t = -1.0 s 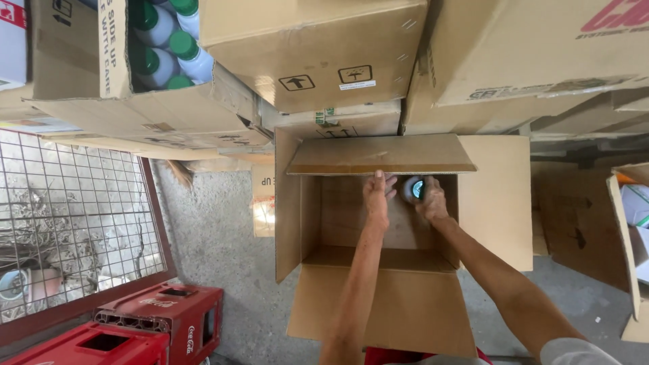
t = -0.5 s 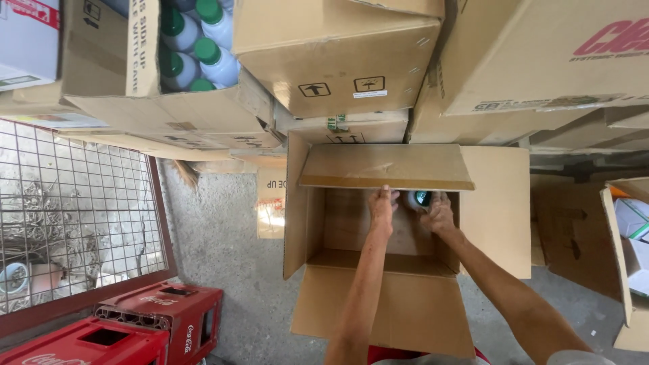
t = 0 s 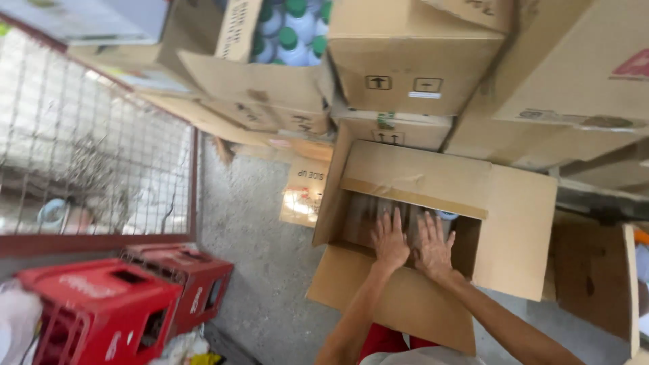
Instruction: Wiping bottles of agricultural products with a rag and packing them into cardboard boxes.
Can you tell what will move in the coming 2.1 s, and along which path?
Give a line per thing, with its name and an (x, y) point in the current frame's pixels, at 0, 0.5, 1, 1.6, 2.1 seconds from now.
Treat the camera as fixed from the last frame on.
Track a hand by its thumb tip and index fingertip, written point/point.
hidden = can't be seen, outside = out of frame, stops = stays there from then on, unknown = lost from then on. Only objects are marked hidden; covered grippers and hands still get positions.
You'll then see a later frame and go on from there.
left hand: (406, 233)/(396, 210) (370, 334)/(347, 309) outside outside outside
right hand: (414, 250)/(423, 217) (376, 328)/(353, 304) outside outside outside

